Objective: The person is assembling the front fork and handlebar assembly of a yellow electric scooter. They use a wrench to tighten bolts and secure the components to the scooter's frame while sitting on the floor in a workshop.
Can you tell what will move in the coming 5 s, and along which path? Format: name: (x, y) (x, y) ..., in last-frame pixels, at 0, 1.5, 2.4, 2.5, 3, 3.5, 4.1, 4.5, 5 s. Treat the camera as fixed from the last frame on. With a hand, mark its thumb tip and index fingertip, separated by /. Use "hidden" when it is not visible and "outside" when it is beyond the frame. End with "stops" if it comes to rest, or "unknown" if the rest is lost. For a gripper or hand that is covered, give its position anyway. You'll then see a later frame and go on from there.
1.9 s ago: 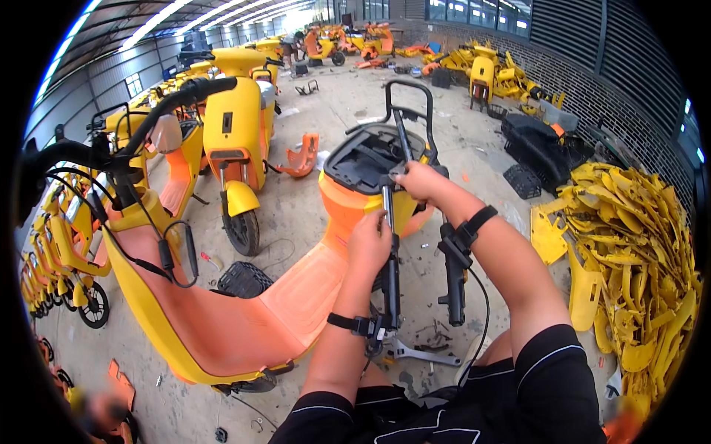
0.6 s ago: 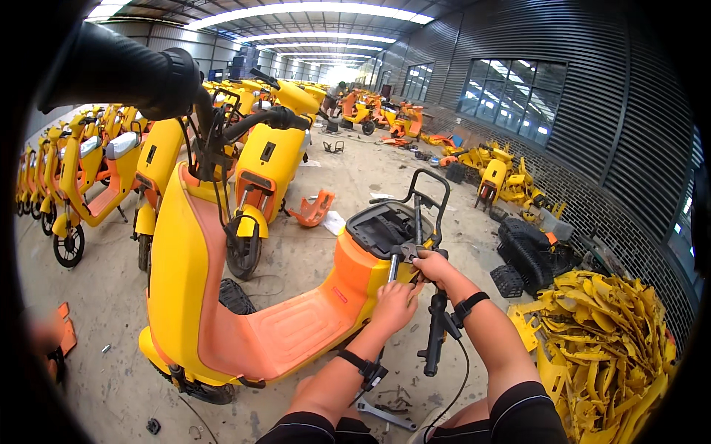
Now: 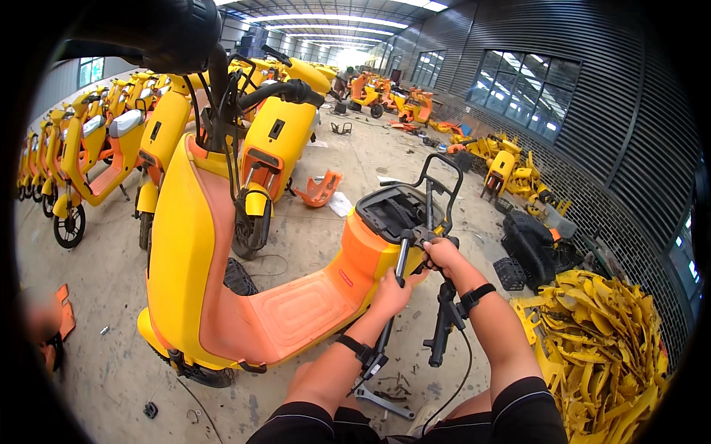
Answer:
black adjustable wrench: (432, 249) (428, 263) (425, 262) (426, 258) (423, 262) (412, 261) (405, 259) (402, 260) (411, 265)
left hand: (408, 283)/(393, 270) (400, 283)/(392, 272) (399, 285)/(390, 274) (399, 284)/(391, 274) (400, 285)/(389, 273) (403, 285)/(394, 275) (396, 271)/(386, 259) (415, 286)/(401, 262) (416, 288)/(412, 267)
right hand: (425, 243)/(423, 251) (419, 251)/(416, 259) (418, 251)/(415, 259) (418, 250)/(415, 259) (416, 250)/(413, 258) (408, 251)/(405, 257) (405, 240)/(392, 252) (406, 232)/(392, 244) (453, 321)/(437, 321)

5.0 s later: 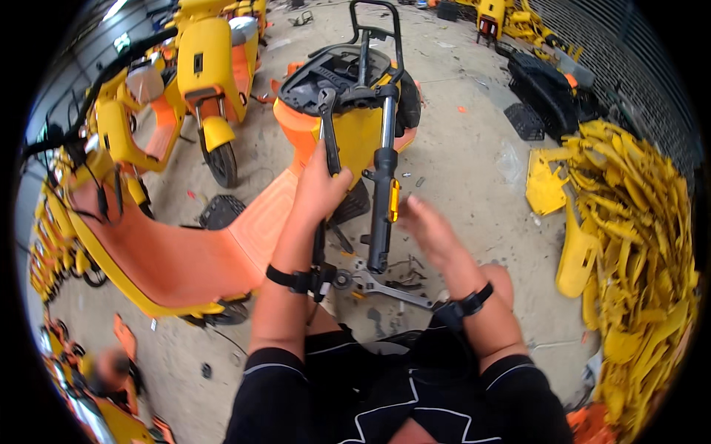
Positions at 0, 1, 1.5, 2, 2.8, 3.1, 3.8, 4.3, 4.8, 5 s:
black and chrome front fork: (358, 155) (353, 142) (352, 142) (351, 140) (354, 143) stops
black adjustable wrench: (330, 139) (314, 130) (306, 132) (296, 126) (279, 130) (272, 125) (276, 118) (281, 124) (293, 116) (294, 117)
left hand: (345, 166)/(335, 140) (324, 144)/(310, 141) (311, 149)/(300, 132) (295, 149)/(290, 125) (275, 146)/(274, 131) (264, 140)/(266, 127) (265, 127)/(270, 114) (277, 138)/(277, 124) (283, 129)/(317, 89) (282, 129)/(318, 90)
right hand: (413, 198)/(396, 200) (351, 230)/(350, 229) (349, 232)/(349, 228) (348, 233)/(346, 227) (352, 237)/(351, 233) (352, 237)/(353, 235) (352, 240)/(351, 241) (357, 237)/(358, 236) stops

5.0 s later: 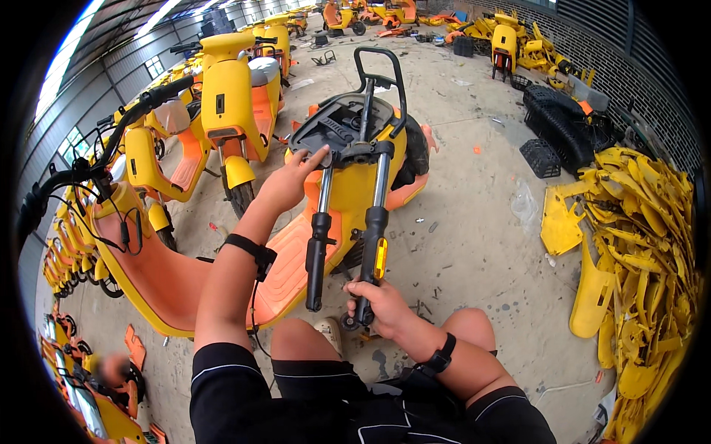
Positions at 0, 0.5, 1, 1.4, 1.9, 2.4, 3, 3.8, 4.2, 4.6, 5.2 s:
black adjustable wrench: (304, 171) (304, 174) (241, 224) (245, 234) (305, 250) (324, 242) (332, 262) (338, 287) (337, 286) (355, 183) (367, 138)
small metal hex bit: hidden hidden (250, 197) (251, 199) hidden hidden hidden (326, 244) (317, 242) (308, 232) hidden
left hand: (294, 181)/(325, 146) (293, 186)/(321, 149) (244, 249)/(227, 196) (263, 260)/(223, 204) (302, 250)/(297, 225) (313, 249)/(322, 222) (329, 270)/(315, 235) (321, 250)/(324, 245) (313, 251)/(314, 247) (311, 228)/(314, 220) (302, 230)/(302, 223)
right hand: (353, 285)/(354, 286) (356, 287)/(357, 283) (368, 280)/(364, 278) (392, 249)/(403, 224) (305, 271)/(321, 240) (306, 252)/(336, 219) (333, 232)/(339, 219) (328, 245)/(319, 246) (321, 248)/(323, 250) (335, 196)/(338, 167) (354, 148)/(339, 131)

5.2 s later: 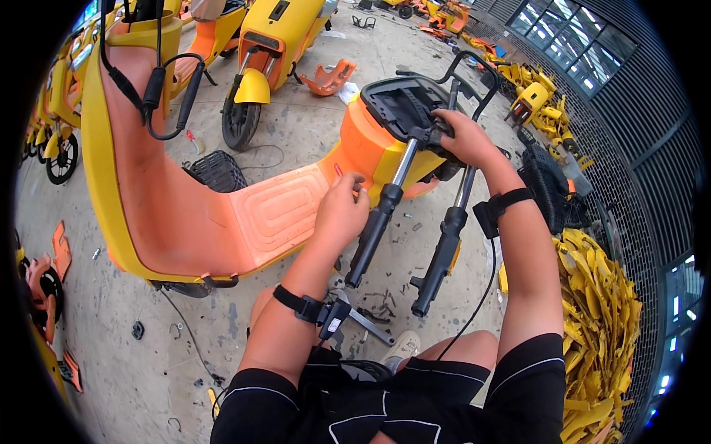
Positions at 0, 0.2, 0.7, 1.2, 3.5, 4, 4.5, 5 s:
black adjustable wrench: (461, 137) (461, 132) (456, 135) (449, 142) (444, 144) (436, 142) (454, 147) (443, 155)
right hand: (445, 138)/(437, 113) (446, 135)/(434, 112) (444, 140)/(434, 117) (432, 142)/(438, 128) (430, 152)/(441, 125) (426, 147)/(437, 122) (447, 153)/(448, 126) (434, 162)/(448, 132)

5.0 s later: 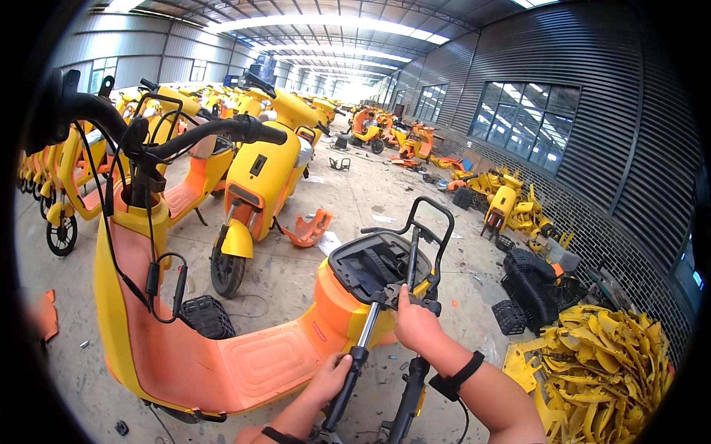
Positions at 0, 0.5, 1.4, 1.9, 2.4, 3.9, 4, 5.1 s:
black adjustable wrench: (404, 309) (402, 310) (391, 324) (373, 325) (361, 322) (349, 296) (350, 297) (435, 297)
left hand: (350, 356)/(349, 358) (357, 364)/(353, 364) (365, 383)/(356, 374) (362, 387)/(353, 380) (365, 377)/(358, 363) (357, 386)/(350, 374) (357, 386)/(350, 375) (364, 387)/(348, 379)
right hand: (396, 317)/(407, 286) (387, 311)/(406, 298) (380, 346)/(381, 343) (354, 342)/(357, 344) (337, 327)/(342, 327) (334, 290)/(336, 288) (334, 292)/(337, 288) (431, 308)/(431, 302)

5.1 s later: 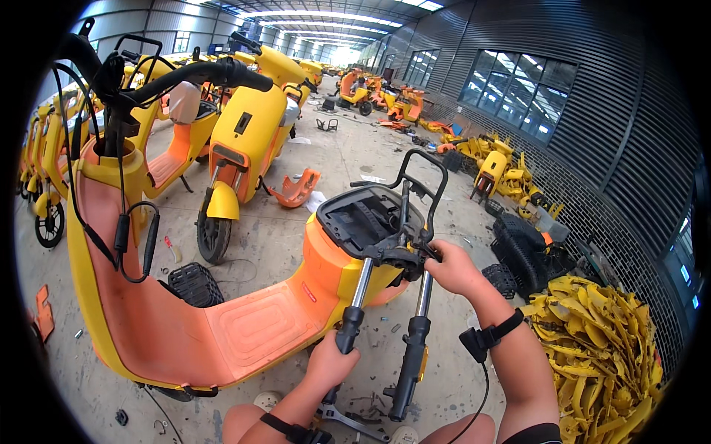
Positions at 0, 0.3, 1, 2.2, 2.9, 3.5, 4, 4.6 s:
black and chrome front fork: (390, 302) (389, 300) (390, 303) (388, 300) (389, 300) (390, 300) (391, 301) (402, 317)
black adjustable wrench: (431, 251) (413, 256) (415, 243) (415, 251) (413, 268) (422, 273) (418, 275) (426, 291)
left hand: (358, 350)/(341, 342) (359, 351)/(341, 343) (358, 351)/(342, 342) (358, 351)/(341, 342) (359, 351)/(342, 342) (359, 352)/(343, 342) (361, 350)/(346, 343) (369, 365)/(355, 358)
right hand: (428, 262)/(427, 256) (420, 265)/(416, 256) (421, 249)/(415, 238) (423, 267)/(413, 246) (424, 281)/(430, 289) (430, 274)/(427, 292) (429, 275)/(427, 294) (433, 295)/(432, 314)

